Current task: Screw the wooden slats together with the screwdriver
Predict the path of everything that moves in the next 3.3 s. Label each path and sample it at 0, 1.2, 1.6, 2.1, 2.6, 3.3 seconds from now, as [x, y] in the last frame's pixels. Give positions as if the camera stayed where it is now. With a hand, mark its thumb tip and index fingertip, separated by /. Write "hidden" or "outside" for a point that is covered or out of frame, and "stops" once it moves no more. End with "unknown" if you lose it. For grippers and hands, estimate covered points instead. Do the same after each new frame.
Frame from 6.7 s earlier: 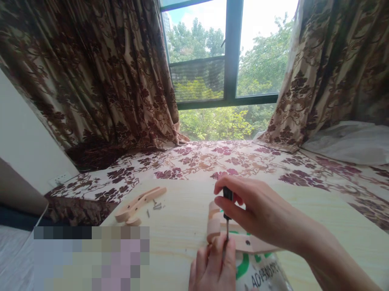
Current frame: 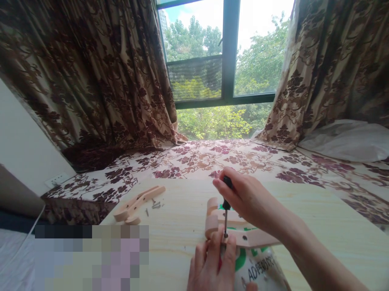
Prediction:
black-handled screwdriver: [227, 204] [231, 212] [231, 217] [227, 212] [229, 210] [226, 214]
left hand: [250, 284]/[233, 237] [244, 278]/[233, 239] [242, 279]/[233, 240] [249, 278]/[234, 238] [243, 275]/[233, 237] [239, 270]/[232, 234]
right hand: [215, 181]/[222, 189] [221, 191]/[229, 202] [219, 201]/[230, 211] [219, 205]/[219, 206] [221, 192]/[228, 201] [218, 203]/[228, 206]

